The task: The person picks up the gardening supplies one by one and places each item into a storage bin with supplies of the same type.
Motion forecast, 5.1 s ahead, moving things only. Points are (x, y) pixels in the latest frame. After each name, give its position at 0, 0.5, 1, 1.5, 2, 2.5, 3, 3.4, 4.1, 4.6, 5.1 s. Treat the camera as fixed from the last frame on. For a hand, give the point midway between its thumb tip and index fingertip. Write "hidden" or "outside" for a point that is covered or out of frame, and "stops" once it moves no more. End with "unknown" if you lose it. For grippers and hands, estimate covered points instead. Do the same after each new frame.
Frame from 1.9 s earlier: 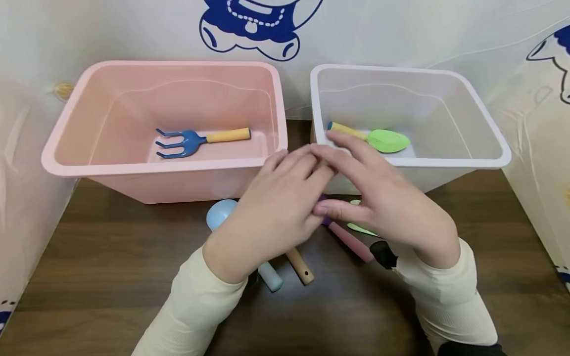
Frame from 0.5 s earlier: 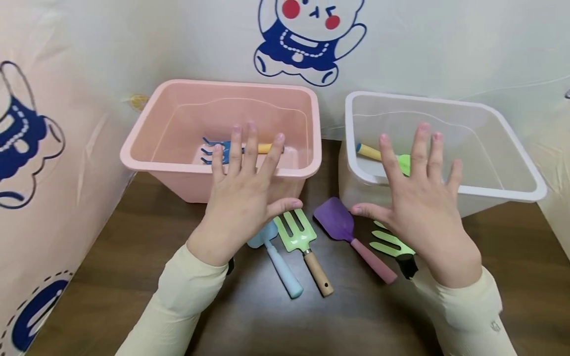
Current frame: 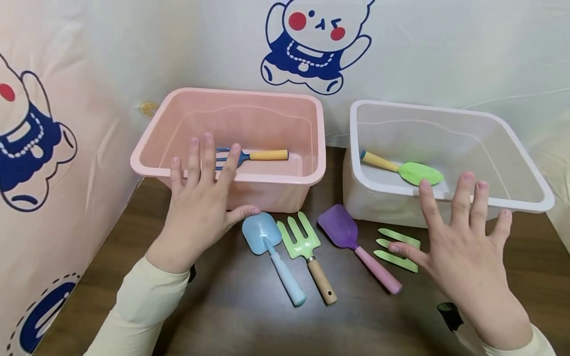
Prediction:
green garden fork with wooden handle: (309, 257) (309, 257) (309, 257) (309, 257) (316, 257) (322, 255) (325, 251) (327, 247) (326, 240) (339, 252) (349, 227)
left hand: (240, 181) (234, 178) (164, 122) (162, 133) (160, 131) (162, 133) (166, 136) (167, 137) unknown
right hand: (402, 214) (390, 214) (326, 267) (323, 290) (333, 287) (341, 284) (348, 274) (350, 261) (360, 243) (371, 237) (394, 222)

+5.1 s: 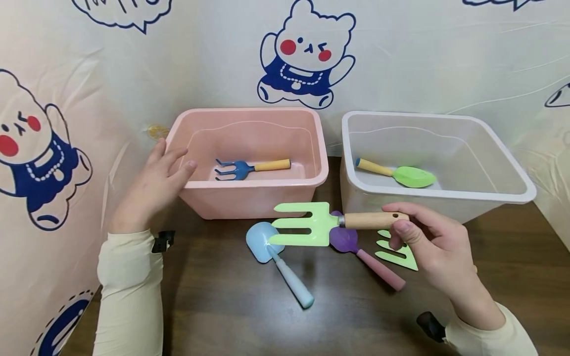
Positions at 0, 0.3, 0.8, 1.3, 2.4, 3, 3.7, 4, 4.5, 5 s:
green garden fork with wooden handle: (338, 222) (342, 211) (337, 197) (330, 197) (314, 211) (305, 222) (307, 221) (314, 215) (328, 206) (340, 196)
right hand: (382, 218) (387, 209) (383, 195) (372, 194) (348, 206) (334, 215) (339, 212) (350, 205) (367, 195) (382, 186)

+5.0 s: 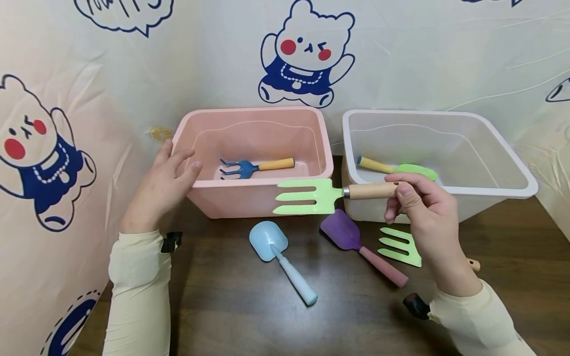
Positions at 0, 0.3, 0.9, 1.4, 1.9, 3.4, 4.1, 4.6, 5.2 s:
green garden fork with wooden handle: (342, 193) (342, 184) (335, 174) (334, 173) (321, 177) (313, 181) (304, 180) (292, 158) (267, 133)
right hand: (384, 183) (386, 177) (375, 169) (369, 172) (346, 197) (337, 196) (328, 188) (319, 164) (296, 134)

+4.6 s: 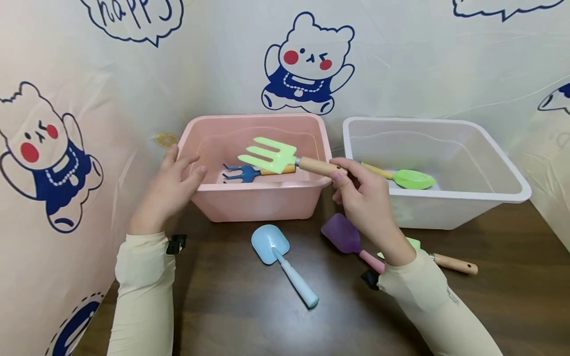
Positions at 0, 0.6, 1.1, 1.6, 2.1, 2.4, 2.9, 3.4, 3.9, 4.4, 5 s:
green garden fork with wooden handle: (296, 161) (272, 138) (276, 148) (264, 142) (265, 133) (262, 127) (257, 133) (254, 134) (252, 136) (252, 134) (244, 138)
left hand: (194, 162) (192, 162) (190, 161) (191, 161) (190, 162) (189, 161) (183, 154) (185, 153) stops
right hand: (321, 167) (299, 139) (300, 145) (288, 135) (289, 129) (286, 122) (279, 127) (274, 126) (271, 126) (270, 125) (262, 127)

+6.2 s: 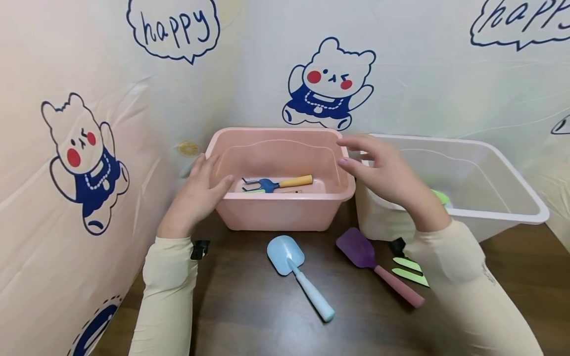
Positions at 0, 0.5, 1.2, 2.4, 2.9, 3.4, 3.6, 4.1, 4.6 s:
green garden fork with wooden handle: (417, 274) (417, 274) (417, 274) (466, 278) (470, 267) (453, 245) (451, 237) (434, 211) (402, 193)
right hand: (328, 152) (420, 190) (464, 272) (488, 292) (496, 278) (483, 254) (481, 245) (464, 220) (434, 200)

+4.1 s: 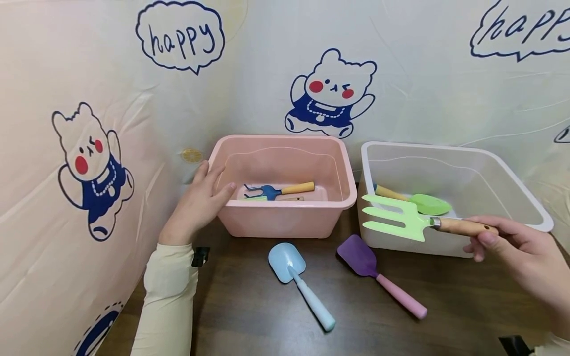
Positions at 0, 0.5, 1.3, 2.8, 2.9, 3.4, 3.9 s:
green garden fork with wooden handle: (431, 222) (403, 202) (377, 181) (323, 163) (320, 163) (312, 162) (300, 161)
right hand: (465, 228) (435, 209) (407, 185) (352, 164) (350, 164) (340, 163) (329, 160)

